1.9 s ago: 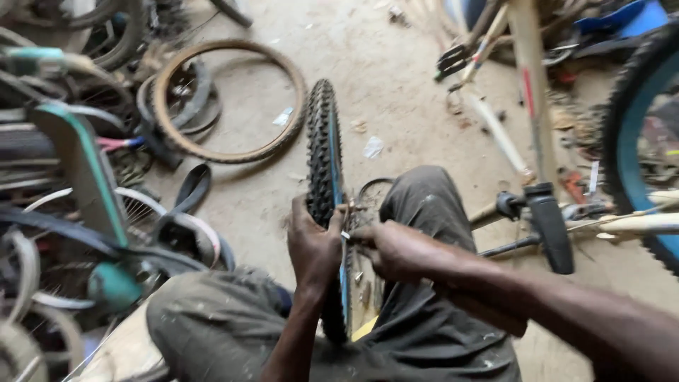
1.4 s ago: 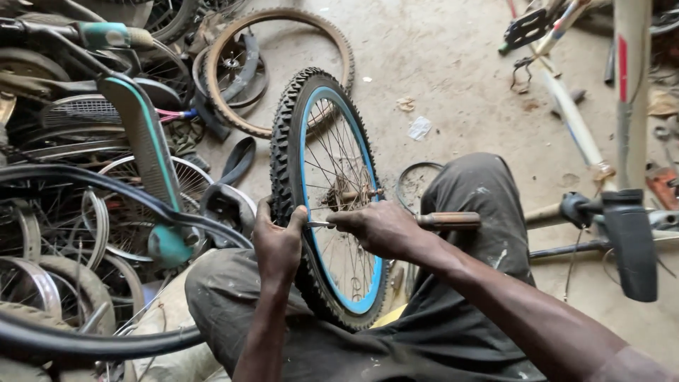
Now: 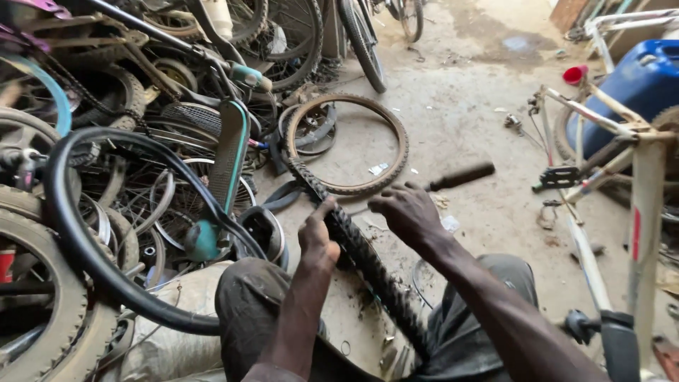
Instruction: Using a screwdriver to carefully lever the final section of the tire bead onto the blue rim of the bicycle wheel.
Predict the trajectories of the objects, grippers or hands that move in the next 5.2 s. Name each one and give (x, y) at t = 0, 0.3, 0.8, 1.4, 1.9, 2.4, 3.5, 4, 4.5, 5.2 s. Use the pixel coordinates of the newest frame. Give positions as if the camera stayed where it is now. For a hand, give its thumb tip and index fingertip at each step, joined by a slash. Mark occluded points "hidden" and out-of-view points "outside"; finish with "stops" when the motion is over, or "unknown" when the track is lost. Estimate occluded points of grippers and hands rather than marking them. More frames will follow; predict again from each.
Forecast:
bicycle wheel with blue rim and knobby black tire: (359, 260) (354, 260) (352, 261) (338, 248) (347, 232) (353, 200) (355, 204) (348, 200) stops
long screwdriver with brown wooden handle: (422, 190) (408, 167) (404, 165) (437, 161) (386, 137) (387, 251) (393, 132) (433, 121) (408, 123) (445, 160)
left hand: (334, 198)/(330, 208) (323, 214)/(291, 181) (336, 229)/(327, 204) (321, 232)/(314, 203) (321, 196)/(311, 185) (331, 169)/(312, 169) (368, 178)/(359, 181) (353, 175)/(353, 168) (361, 176)/(358, 174) (359, 177)/(355, 173)
right hand: (378, 208)/(375, 210) (366, 202)/(371, 202) (367, 205)/(371, 204) (394, 174)/(405, 172) (379, 141)/(379, 149) (368, 230)/(357, 214) (373, 176)/(385, 165) (408, 145)/(413, 155) (390, 154)/(399, 156) (403, 174)/(396, 176)

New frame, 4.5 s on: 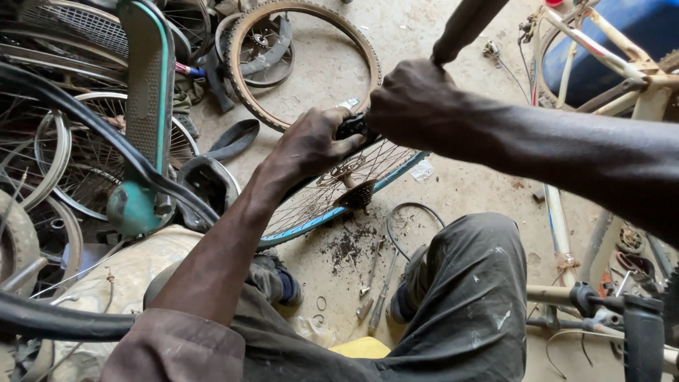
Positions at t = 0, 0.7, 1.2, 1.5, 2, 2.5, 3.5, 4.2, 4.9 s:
bicycle wheel with blue rim and knobby black tire: (342, 172) (344, 174) (343, 169) (343, 173) (355, 180) (376, 190) (362, 187) (365, 175) (371, 158)
long screwdriver with brown wooden handle: (435, 62) (483, 122) (444, 180) (466, 106) (436, 74) (483, 101) (524, 120) (400, 184) (388, 185)
left hand: (363, 143)/(355, 137) (363, 146)/(352, 137) (336, 143)/(327, 131) (359, 142)/(349, 136) (394, 158)/(386, 160) (426, 168)/(413, 164) (406, 169)/(397, 157) (357, 152)/(350, 140) (340, 133)/(322, 143)
right hand: (402, 108)/(417, 113) (421, 139)/(407, 140) (382, 161)/(369, 158) (406, 137)/(411, 144) (395, 139)/(406, 145) (434, 148)/(438, 147) (443, 159)/(444, 153) (384, 170)/(376, 176) (371, 161)/(358, 165)

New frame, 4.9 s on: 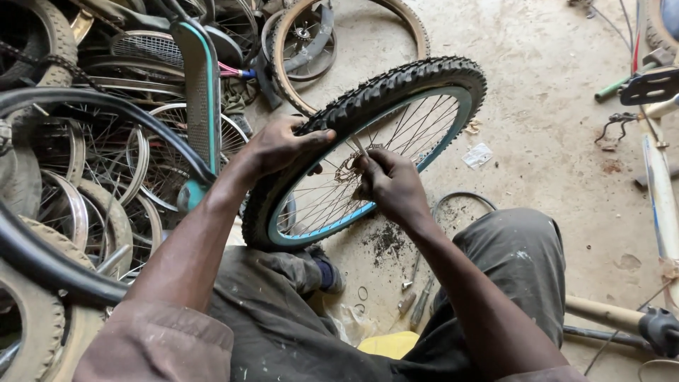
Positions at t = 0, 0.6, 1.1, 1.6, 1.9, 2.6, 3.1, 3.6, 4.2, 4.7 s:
bicycle wheel with blue rim and knobby black tire: (364, 157) (368, 161) (364, 161) (338, 180) (311, 194) (344, 173) (356, 167) (378, 158) (360, 159) (354, 163)
long screwdriver with brown wooden handle: (382, 186) (368, 245) (365, 224) (448, 190) (437, 203) (488, 162) (470, 101) (476, 70) (435, 46) (408, 44)
left hand: (326, 133)/(312, 145) (337, 143)/(323, 154) (338, 143)/(325, 153) (330, 147)/(311, 162) (325, 155)/(309, 173) (386, 98)/(367, 116) (400, 99)/(384, 109) (406, 95)/(399, 99) (384, 91)/(377, 106) (376, 89)/(377, 100)
right hand: (362, 160)/(349, 166) (357, 170)/(343, 165) (359, 179)/(351, 174) (376, 166)/(370, 160) (357, 184)/(350, 176) (399, 153)/(402, 158) (406, 148)/(410, 138) (416, 120)/(422, 113) (388, 102)/(405, 107) (371, 109)/(385, 108)

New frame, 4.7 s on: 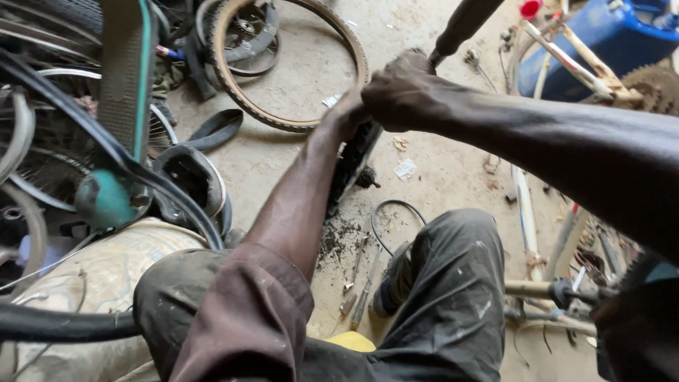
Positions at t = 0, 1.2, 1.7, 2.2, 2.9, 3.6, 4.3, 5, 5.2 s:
bicycle wheel with blue rim and knobby black tire: (355, 159) (373, 177) (360, 170) (381, 170) (382, 181) (388, 170) (370, 163) (377, 165) (378, 167)
long screwdriver with brown wooden handle: (435, 58) (465, 149) (394, 179) (387, 180) (397, 188) (395, 184) (393, 187) (364, 220) (349, 224)
left hand: (389, 92)/(385, 103) (419, 102)/(394, 128) (394, 93)/(370, 126) (411, 112)/(374, 128) (388, 120)/(365, 140) (394, 141)/(371, 136) (354, 127)/(337, 123) (365, 121)/(351, 111) (374, 124)/(347, 103)
right hand: (387, 109)/(404, 110) (398, 144)/(397, 152) (374, 158)/(365, 164) (376, 163)/(368, 171) (380, 162)/(374, 177) (379, 161)/(369, 158) (380, 186)/(378, 187) (358, 210)/(348, 210) (344, 215)/(338, 213)

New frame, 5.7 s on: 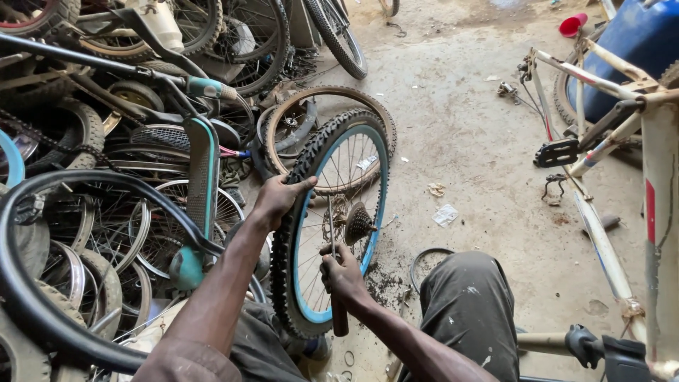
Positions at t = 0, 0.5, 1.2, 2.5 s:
bicycle wheel with blue rim and knobby black tire: (332, 221) (326, 222) (338, 230) (296, 234)
long screwdriver with brown wooden handle: (335, 265) (342, 251) (363, 235) (305, 214)
left hand: (316, 180)/(307, 180) (297, 175)/(289, 186) (332, 182)/(321, 187) (316, 216)/(312, 203)
right hand: (326, 257)/(320, 254) (332, 247)/(327, 238) (349, 215)/(347, 204) (295, 205)/(296, 187)

